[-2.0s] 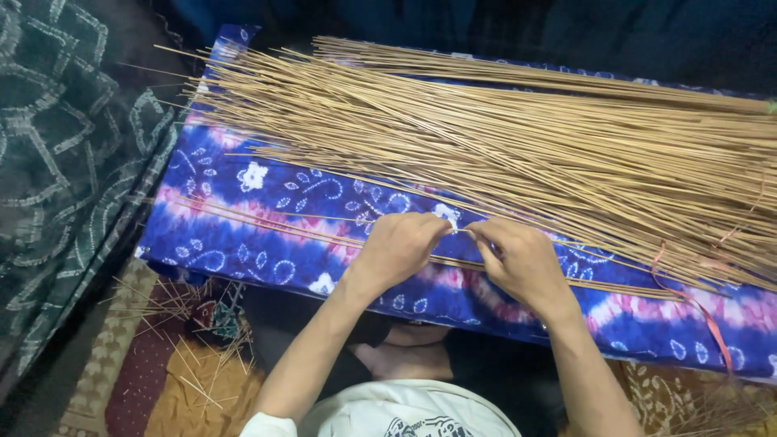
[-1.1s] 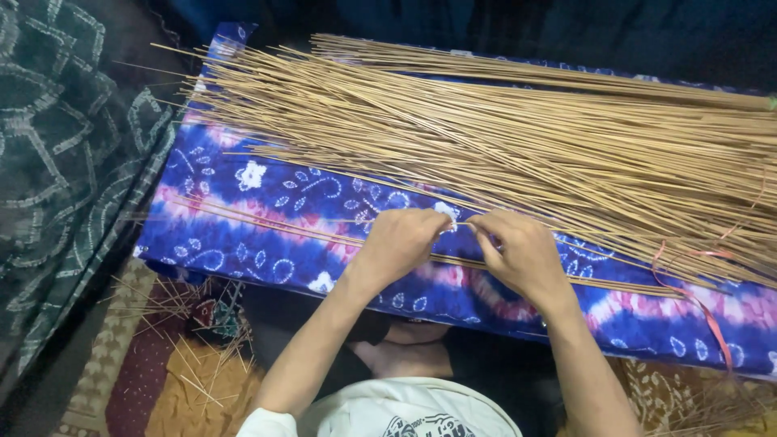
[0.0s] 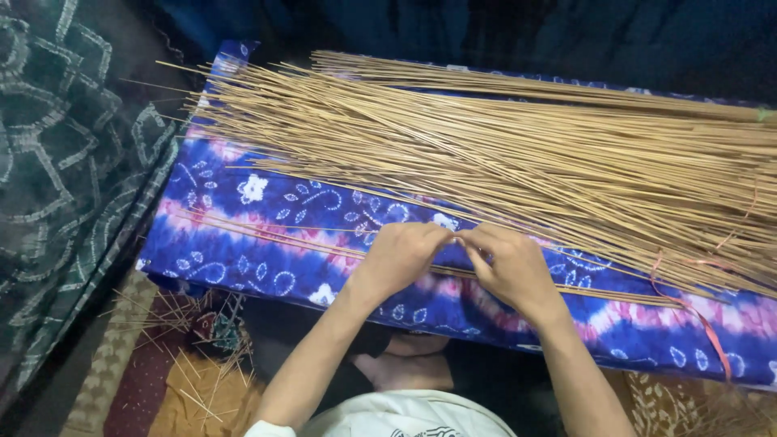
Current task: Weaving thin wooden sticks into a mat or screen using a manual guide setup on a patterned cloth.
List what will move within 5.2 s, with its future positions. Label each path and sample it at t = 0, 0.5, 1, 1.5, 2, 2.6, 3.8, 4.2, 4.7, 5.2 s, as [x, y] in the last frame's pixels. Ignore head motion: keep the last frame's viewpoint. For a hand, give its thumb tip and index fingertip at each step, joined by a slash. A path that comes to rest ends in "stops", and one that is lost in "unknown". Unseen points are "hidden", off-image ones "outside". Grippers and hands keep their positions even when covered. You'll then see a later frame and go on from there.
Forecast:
thin wooden stick: [456, 235] [454, 239] [452, 237] [462, 223] [450, 230] [447, 236] [442, 238] [445, 233] [443, 225] [456, 235]
left hand: [445, 238]/[449, 239] [440, 241]/[443, 241] [439, 240]/[444, 238] [407, 226]/[414, 223] [420, 236]/[429, 229] [425, 236]/[432, 235] [412, 240]/[420, 238] [429, 234]/[435, 213] [409, 215]/[423, 219] [445, 231]/[459, 235]
right hand: [469, 248]/[457, 244] [469, 248]/[459, 242] [465, 247]/[457, 244] [503, 232]/[492, 227] [478, 240]/[465, 234] [468, 247]/[459, 242] [470, 248]/[457, 243] [458, 241]/[445, 235] [470, 238]/[456, 229] [463, 243]/[451, 238]

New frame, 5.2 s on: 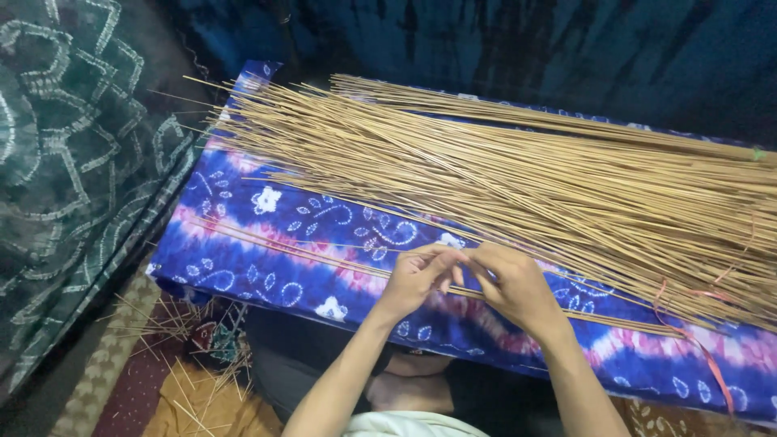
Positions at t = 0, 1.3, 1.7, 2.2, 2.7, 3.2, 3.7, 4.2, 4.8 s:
thin wooden stick: [464, 256] [461, 249] [408, 254] [365, 260] [360, 250] stops
left hand: [453, 252]/[466, 256] [429, 239]/[444, 240] [464, 252]/[477, 256] [475, 261]/[486, 260] [472, 259]/[482, 260] [475, 259]/[486, 264] [471, 257]/[482, 262] [464, 249]/[475, 256] [472, 255]/[484, 262]
right hand: [471, 264]/[460, 259] [485, 260]/[476, 254] [480, 267]/[467, 263] [486, 271]/[473, 266] [489, 269]/[478, 261] [497, 271]/[485, 262] [495, 269]/[483, 266] [504, 266]/[494, 261] [501, 267]/[494, 273]

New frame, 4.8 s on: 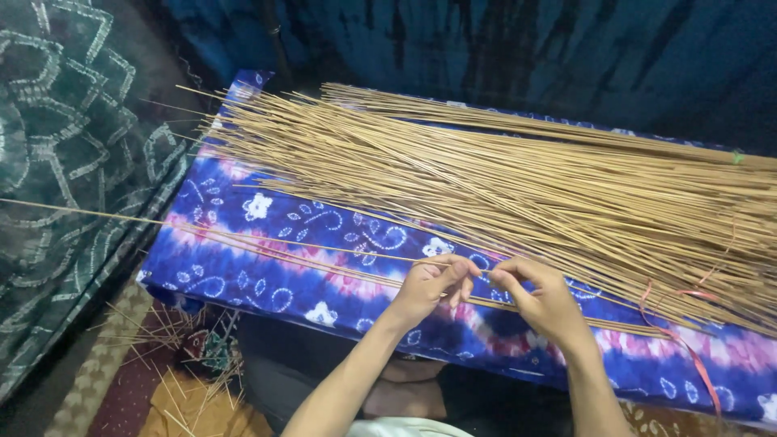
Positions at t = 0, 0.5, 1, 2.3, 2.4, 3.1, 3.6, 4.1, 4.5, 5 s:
thin wooden stick: [358, 252] [356, 250] [356, 241] [358, 256] [357, 254] [355, 257] [353, 255] [353, 252] [353, 237] [358, 245]
left hand: [466, 261]/[477, 269] [458, 259]/[472, 267] [480, 288]/[487, 274] [460, 263]/[476, 260] [465, 265]/[478, 263] [462, 270]/[476, 265] [463, 270]/[476, 265] [464, 268]/[475, 264] [458, 258]/[469, 255] [468, 268]/[472, 263]
right hand: [493, 273]/[487, 279] [543, 253]/[517, 246] [509, 265]/[514, 299] [532, 257]/[522, 244] [521, 259]/[510, 242] [518, 263]/[516, 238] [534, 274]/[515, 277] [509, 273]/[495, 263] [491, 273]/[490, 273] [491, 277]/[495, 279]

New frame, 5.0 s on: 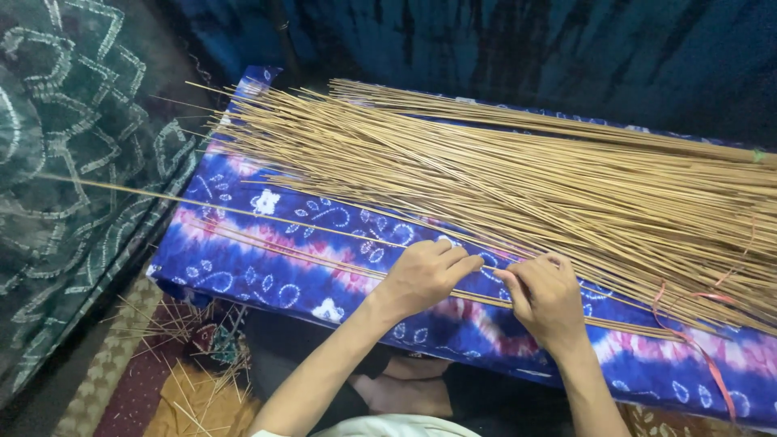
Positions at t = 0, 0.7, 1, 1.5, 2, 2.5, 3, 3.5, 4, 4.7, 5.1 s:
thin wooden stick: [364, 238] [388, 255] [387, 258] [471, 263] [469, 261] [468, 259] [463, 258] [459, 259] [458, 262] [447, 267] [440, 264]
left hand: [475, 261]/[479, 256] [464, 264]/[473, 260] [461, 275]/[469, 262] [461, 262]/[463, 258] [455, 257]/[456, 252] [451, 256]/[451, 253] [435, 255]/[439, 248] [434, 259]/[438, 251] [430, 260]/[428, 256] [435, 266]/[437, 264] [426, 263]/[427, 262]
right hand: [499, 271]/[503, 273] [492, 273]/[480, 262] [483, 280]/[478, 265] [490, 270]/[481, 260] [494, 270]/[485, 260] [493, 267]/[488, 260] [491, 273]/[485, 259] [484, 274]/[477, 260] [487, 275]/[480, 261] [468, 275]/[457, 268] [467, 269]/[455, 265]

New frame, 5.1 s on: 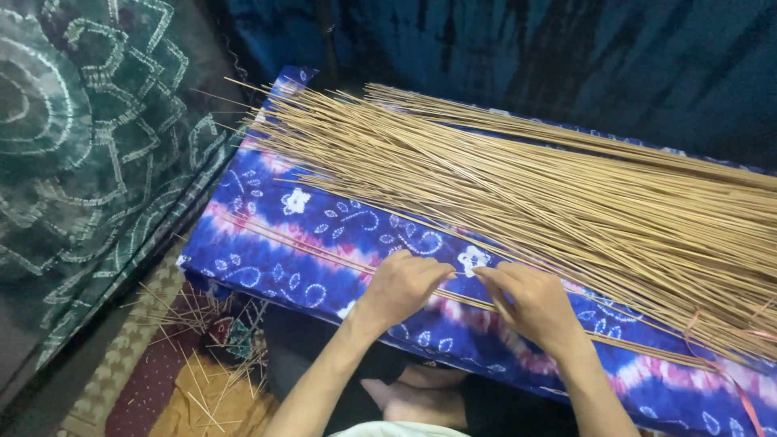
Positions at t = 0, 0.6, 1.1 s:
thin wooden stick: [465, 272] [450, 259] [463, 265]
left hand: [451, 270]/[453, 269] [421, 249]/[430, 249] [456, 263]/[462, 265]
right hand: [491, 280]/[480, 275] [474, 267]/[464, 261] [476, 269]/[465, 266]

